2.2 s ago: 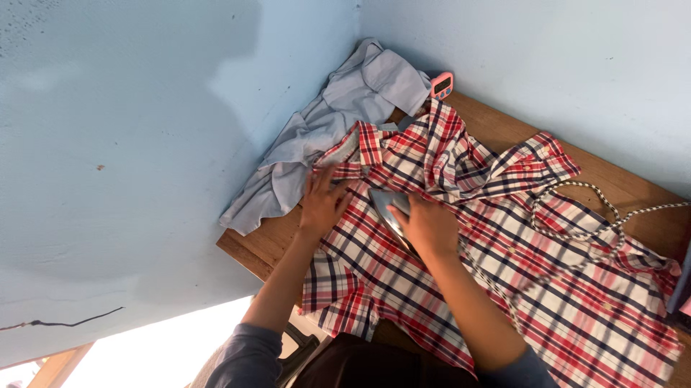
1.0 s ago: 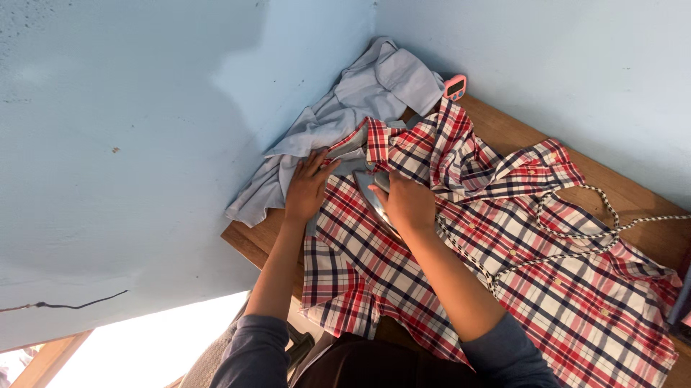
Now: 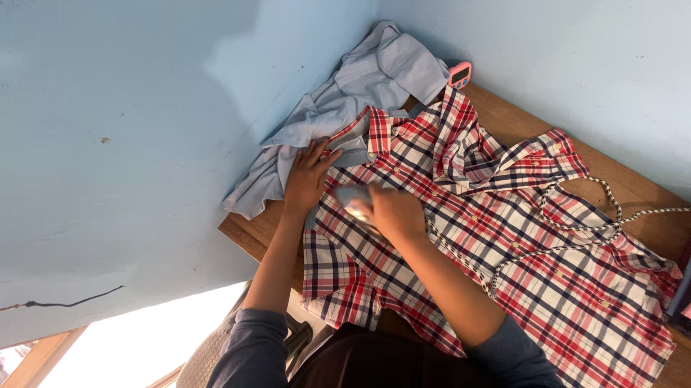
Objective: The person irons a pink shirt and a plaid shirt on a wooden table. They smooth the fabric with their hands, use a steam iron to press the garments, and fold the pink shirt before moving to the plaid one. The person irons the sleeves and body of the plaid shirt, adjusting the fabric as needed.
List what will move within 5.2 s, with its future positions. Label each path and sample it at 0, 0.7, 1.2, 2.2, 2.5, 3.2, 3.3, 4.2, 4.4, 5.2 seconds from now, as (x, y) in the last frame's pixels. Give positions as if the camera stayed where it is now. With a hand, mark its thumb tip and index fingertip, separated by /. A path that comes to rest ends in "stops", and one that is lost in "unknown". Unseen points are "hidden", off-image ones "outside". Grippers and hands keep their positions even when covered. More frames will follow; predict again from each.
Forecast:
grey and silver clothes iron: (369, 209) (376, 197) (408, 207) (382, 213) (358, 219) (354, 229) (353, 237) (358, 206) (374, 211) (417, 223)
left hand: (323, 169)/(340, 149) (322, 169)/(340, 151) (321, 168)/(338, 150) (315, 194)/(322, 177) (312, 193)/(320, 176) (314, 195)/(306, 188) (313, 195)/(306, 186) (311, 194)/(306, 186) (311, 194)/(306, 185) (330, 221)/(329, 197)
right hand: (353, 203)/(375, 194) (364, 186)/(388, 185) (399, 192)/(425, 194) (367, 207)/(390, 204) (344, 216)/(364, 203) (340, 228)/(359, 216) (339, 237)/(355, 219) (345, 194)/(368, 192) (361, 200)/(384, 203) (409, 211)/(432, 208)

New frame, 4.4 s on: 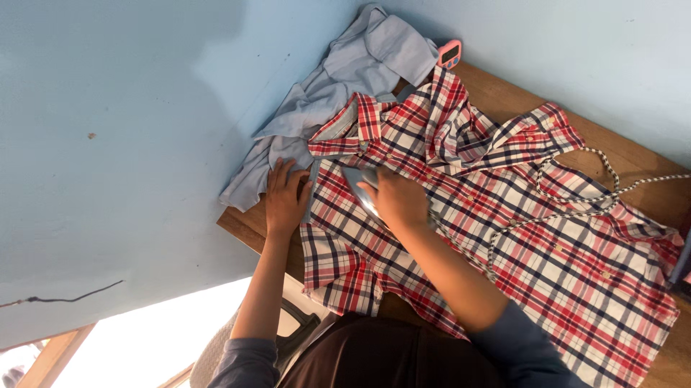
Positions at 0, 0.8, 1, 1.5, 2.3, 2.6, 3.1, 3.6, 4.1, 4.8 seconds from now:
grey and silver clothes iron: (374, 194) (418, 203) (443, 222) (422, 223) (396, 255) (387, 251) (432, 287) (433, 298) (437, 298) (436, 292)
left hand: (310, 182)/(305, 174) (332, 208)/(329, 184) (330, 210)/(327, 186) (323, 216)/(320, 192) (316, 214)/(309, 189) (315, 212)/(307, 189) (316, 213)/(308, 189) (316, 212)/(310, 189) (315, 214)/(313, 188) (357, 213)/(350, 188)
right hand: (360, 184)/(384, 186) (409, 192)/(433, 187) (431, 208)/(454, 211) (406, 212)/(428, 213) (382, 253)/(402, 244) (374, 251)/(393, 240) (420, 300)/(437, 277) (421, 310)/(436, 285) (424, 309)/(435, 283) (418, 299)/(429, 276)

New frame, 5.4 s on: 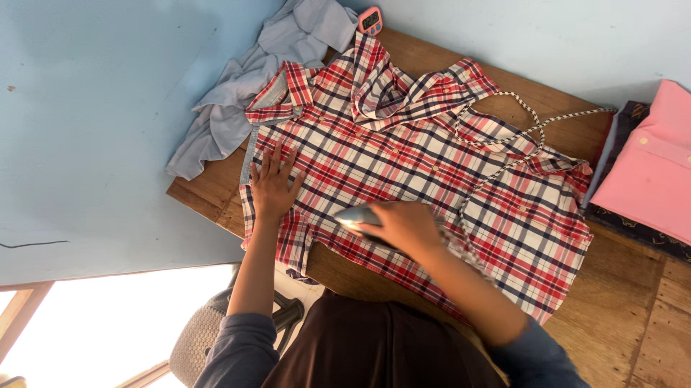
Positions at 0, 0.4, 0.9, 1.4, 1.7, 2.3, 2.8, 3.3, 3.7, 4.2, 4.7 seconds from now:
grey and silver clothes iron: (375, 223) (382, 193) (364, 208) (382, 172) (340, 187) (329, 151) (366, 163) (432, 200) (420, 192) (355, 166) (423, 197)
left hand: (302, 173)/(293, 150) (293, 171)/(292, 151) (293, 170)/(292, 151) (291, 169)/(290, 150) (289, 169)/(290, 149) stops
right hand: (359, 228)/(370, 208) (369, 180)/(387, 179) (354, 204)/(366, 199) (366, 160)/(387, 152) (325, 183)/(342, 170) (313, 139)/(332, 132) (350, 152)/(372, 149) (419, 189)/(445, 182) (406, 181)/(431, 179) (339, 158)/(358, 152) (411, 188)/(432, 181)

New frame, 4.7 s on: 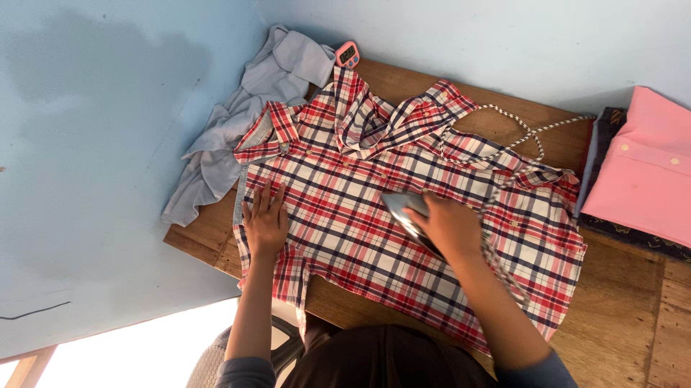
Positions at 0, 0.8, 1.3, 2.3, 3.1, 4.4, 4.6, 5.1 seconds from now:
grey and silver clothes iron: (418, 219) (357, 196) (433, 228) (416, 220) (361, 206) (376, 228) (386, 217) (388, 225)
right hand: (405, 211)/(425, 202) (341, 190)/(360, 182) (420, 221)/(443, 214) (403, 209)/(426, 205) (344, 201)/(362, 195) (362, 226)/(380, 209) (371, 212)/(391, 201) (373, 221)/(395, 208)

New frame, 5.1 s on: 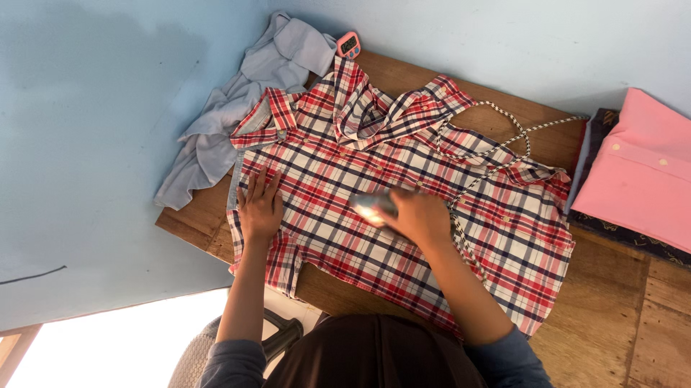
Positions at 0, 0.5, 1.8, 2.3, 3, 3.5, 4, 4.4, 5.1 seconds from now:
grey and silver clothes iron: (387, 213) (402, 197) (377, 234) (434, 280) (449, 290) (517, 298) (489, 281) (469, 262) (484, 251)
left hand: (277, 193)/(277, 173) (277, 192)/(277, 172) (279, 192)/(278, 171) (282, 194)/(280, 173) (347, 215)/(346, 188) (347, 216)/(348, 190) (348, 215)/(348, 189) (346, 212)/(346, 186) (347, 209)/(347, 183)
right hand: (372, 210)/(394, 197) (386, 187)/(414, 177) (365, 236)/(375, 220) (423, 286)/(441, 271) (432, 294)/(448, 283) (508, 281)/(534, 293) (472, 271)/(493, 270) (451, 255)/(475, 248) (469, 240)/(494, 243)

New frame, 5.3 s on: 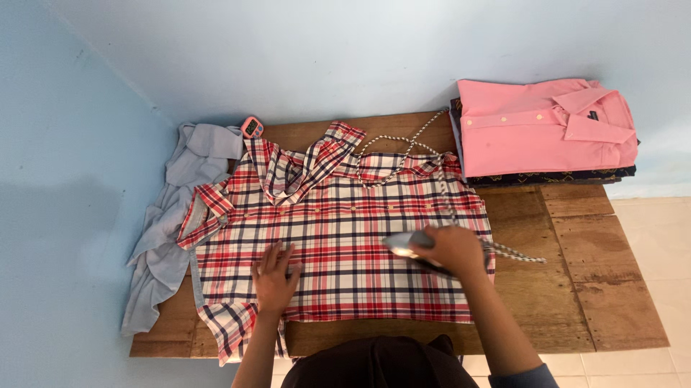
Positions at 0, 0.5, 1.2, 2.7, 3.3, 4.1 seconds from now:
grey and silver clothes iron: (424, 250) (405, 245) (449, 239) (449, 235) (459, 273) (444, 290)
left hand: (297, 267)/(290, 249) (293, 235)/(285, 215) (292, 234)/(285, 217) (324, 248)/(317, 227) (307, 261)/(300, 240) (298, 271)/(290, 249)
right hand: (409, 248)/(430, 240) (388, 238)/(409, 236) (434, 228)/(454, 229) (430, 236)/(451, 225) (440, 276)/(459, 264) (424, 296)/(448, 283)

